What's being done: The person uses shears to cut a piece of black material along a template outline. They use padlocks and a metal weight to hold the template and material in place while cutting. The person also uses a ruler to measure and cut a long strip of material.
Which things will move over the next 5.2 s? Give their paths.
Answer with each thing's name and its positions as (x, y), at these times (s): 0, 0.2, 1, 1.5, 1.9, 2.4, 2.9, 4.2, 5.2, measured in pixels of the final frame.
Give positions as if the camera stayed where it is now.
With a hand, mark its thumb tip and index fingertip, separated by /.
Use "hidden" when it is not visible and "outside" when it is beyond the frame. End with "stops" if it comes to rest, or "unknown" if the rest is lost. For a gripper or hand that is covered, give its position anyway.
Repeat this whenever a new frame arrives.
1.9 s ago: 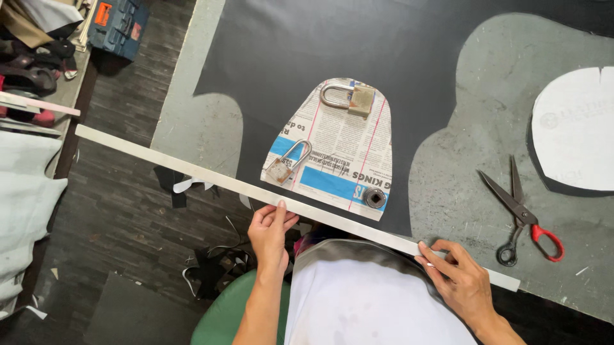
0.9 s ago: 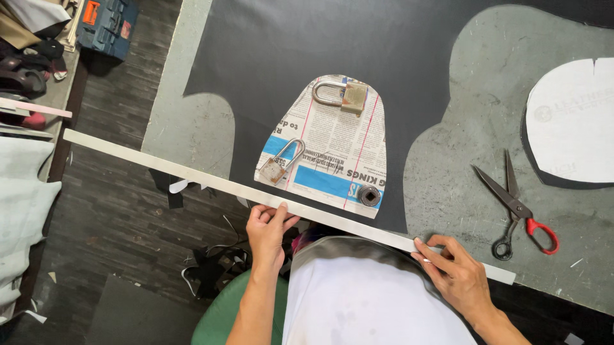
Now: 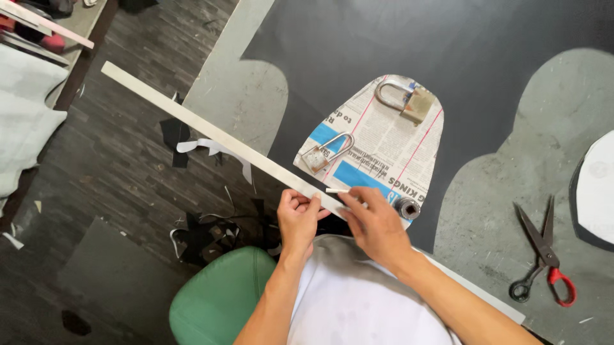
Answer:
long metal ruler: (313, 193) (313, 196) (306, 190) (307, 188) (314, 192) (373, 105) (563, 115) (594, 151) (594, 151)
red and black handled shears: (547, 255) (547, 255) (547, 255) (547, 255) (547, 255) (547, 255) (547, 255) (543, 279) (473, 274)
white marking pencil: (337, 191) (331, 194) (357, 208) (373, 216) (437, 249) (519, 225) outside (572, 210) (572, 210)
left hand: (318, 194)/(309, 194) (318, 196)/(309, 196) (319, 198)/(310, 193) (317, 193)/(309, 190) (313, 190)/(304, 189) (318, 183)/(321, 175) (337, 216)/(340, 214) (387, 233)/(389, 234) (408, 244)/(408, 247)
right hand: (347, 213)/(343, 193) (337, 198)/(336, 186) (313, 191)/(303, 172) (380, 234)/(371, 214) (444, 278)/(444, 254) (521, 261)/(534, 241) (584, 235)/(609, 224) (537, 334)/(533, 291) (499, 331)/(483, 306)

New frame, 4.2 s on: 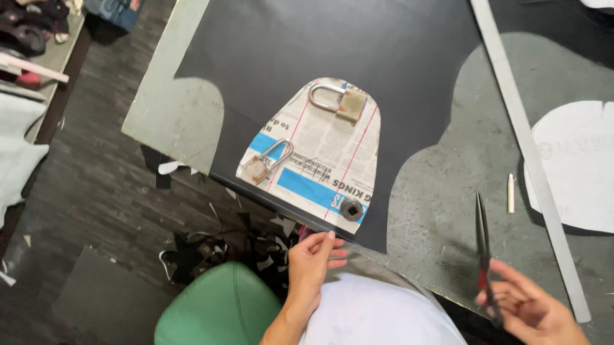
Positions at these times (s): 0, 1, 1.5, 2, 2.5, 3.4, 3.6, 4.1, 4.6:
red and black handled shears: (485, 259) (410, 266) (407, 264) (400, 260) (387, 252) (359, 240) (357, 239) (347, 233) (327, 228)
left hand: (330, 236)/(336, 235) (353, 243)/(356, 245) (352, 244)/(354, 246) (352, 244)/(354, 247) (356, 250)/(357, 250) (354, 257)/(351, 256) (354, 259)/(351, 258) (352, 257)/(351, 258) (352, 264)/(350, 259)
right hand: (493, 313)/(488, 270) (444, 318)/(433, 294) (436, 314)/(437, 295) (426, 308)/(424, 288) (414, 301)/(412, 281) (382, 286)/(385, 269) (378, 284)/(381, 266) (369, 278)/(374, 260) (344, 270)/(354, 256)

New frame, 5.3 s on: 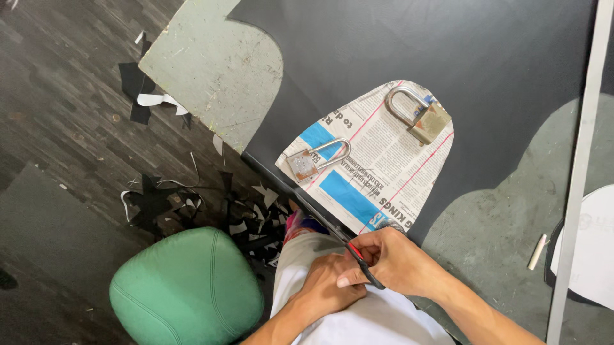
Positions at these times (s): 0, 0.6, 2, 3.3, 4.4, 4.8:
red and black handled shears: (341, 235) (329, 224) (294, 195) (295, 296) (293, 270) (292, 269)
left hand: (359, 284)/(359, 275) (360, 284)/(356, 280) (354, 278)/(348, 279) (357, 229)/(401, 208) (357, 232)/(381, 205) (357, 231)/(382, 205)
right hand: (342, 282)/(348, 267) (328, 269)/(343, 254) (294, 242)/(318, 229) (258, 331)/(272, 315) (247, 282)/(267, 274) (248, 279)/(265, 276)

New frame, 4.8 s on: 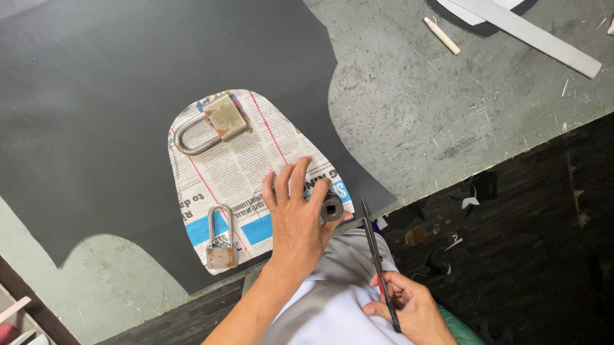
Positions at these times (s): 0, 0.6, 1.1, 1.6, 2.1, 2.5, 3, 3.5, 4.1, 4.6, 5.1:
red and black handled shears: (377, 261) (374, 247) (375, 235) (373, 221) (369, 208) (365, 197) (366, 196) (363, 189) (357, 178) (351, 172) (345, 165)
left hand: (349, 217)/(328, 188) (347, 219)/(330, 178) (346, 219)/(330, 177) (344, 217)/(327, 174) (344, 216)/(323, 166) (345, 217)/(322, 167) (321, 197)/(295, 154) (298, 184)/(289, 145) (298, 185)/(282, 137) (298, 182)/(281, 133) (298, 181)/(280, 130)
right hand: (366, 310)/(372, 288) (364, 297)/(370, 276) (369, 289)/(375, 270) (372, 277)/(377, 255) (371, 263)/(375, 243) (369, 252)/(373, 230) (370, 246)/(373, 225) (365, 235)/(371, 218) (362, 227)/(367, 209) (357, 219)/(361, 205) (351, 209)/(355, 195)

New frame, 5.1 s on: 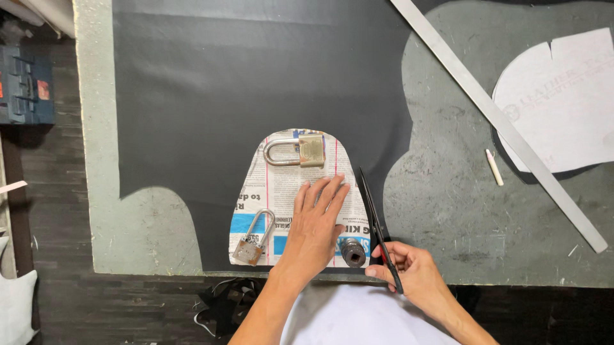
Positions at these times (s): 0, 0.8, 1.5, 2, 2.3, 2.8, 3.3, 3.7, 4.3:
red and black handled shears: (377, 230) (378, 221) (378, 223) (378, 223) (379, 222) (379, 221) (379, 217) (379, 209) (384, 197)
large brass padlock: (301, 151) (306, 143) (312, 159) (315, 162) (324, 161) (314, 146) (309, 148) stops
left hand: (338, 229)/(347, 184) (340, 159)/(320, 128) (305, 137)/(305, 126) (311, 135)/(311, 132) (312, 133)/(316, 130) (327, 131)/(318, 134) (352, 186)/(338, 141) (352, 188)/(339, 140) (352, 189)/(331, 137)
right hand: (367, 270)/(374, 258) (370, 263)/(377, 255) (369, 264)/(376, 256) (371, 263)/(377, 254) (372, 263)/(378, 255) (373, 262)/(379, 254) (374, 257)/(380, 249) (377, 250)/(380, 242) (386, 236)/(388, 227)

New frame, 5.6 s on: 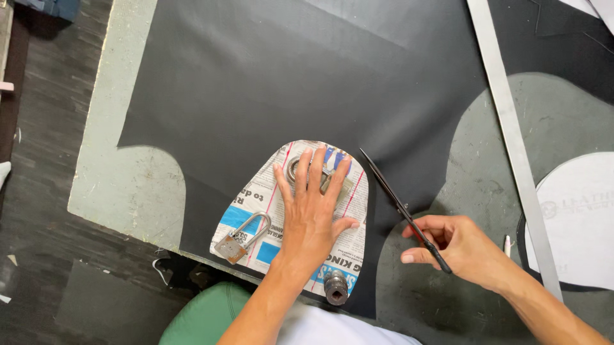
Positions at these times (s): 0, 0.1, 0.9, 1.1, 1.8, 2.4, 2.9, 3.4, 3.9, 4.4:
red and black handled shears: (402, 209) (407, 210) (411, 191) (415, 189) (408, 160) (396, 134) (396, 109) (385, 78) (375, 56) (342, 60)
left hand: (358, 225)/(347, 159) (358, 225)/(347, 156) (363, 226)/(341, 152) (364, 226)/(336, 150) (369, 221)/(335, 145) (372, 193)/(323, 141) (361, 171)/(311, 136) (357, 163)/(306, 130) (351, 161)/(303, 125) (348, 158)/(303, 123)
right hand: (401, 256)/(407, 241) (404, 255)/(412, 238) (417, 239)/(429, 221) (421, 235)/(432, 218) (423, 207)/(432, 184) (421, 174)/(428, 154) (432, 141)/(429, 120) (437, 99)/(422, 79) (431, 63)/(408, 47) (400, 48)/(379, 36)

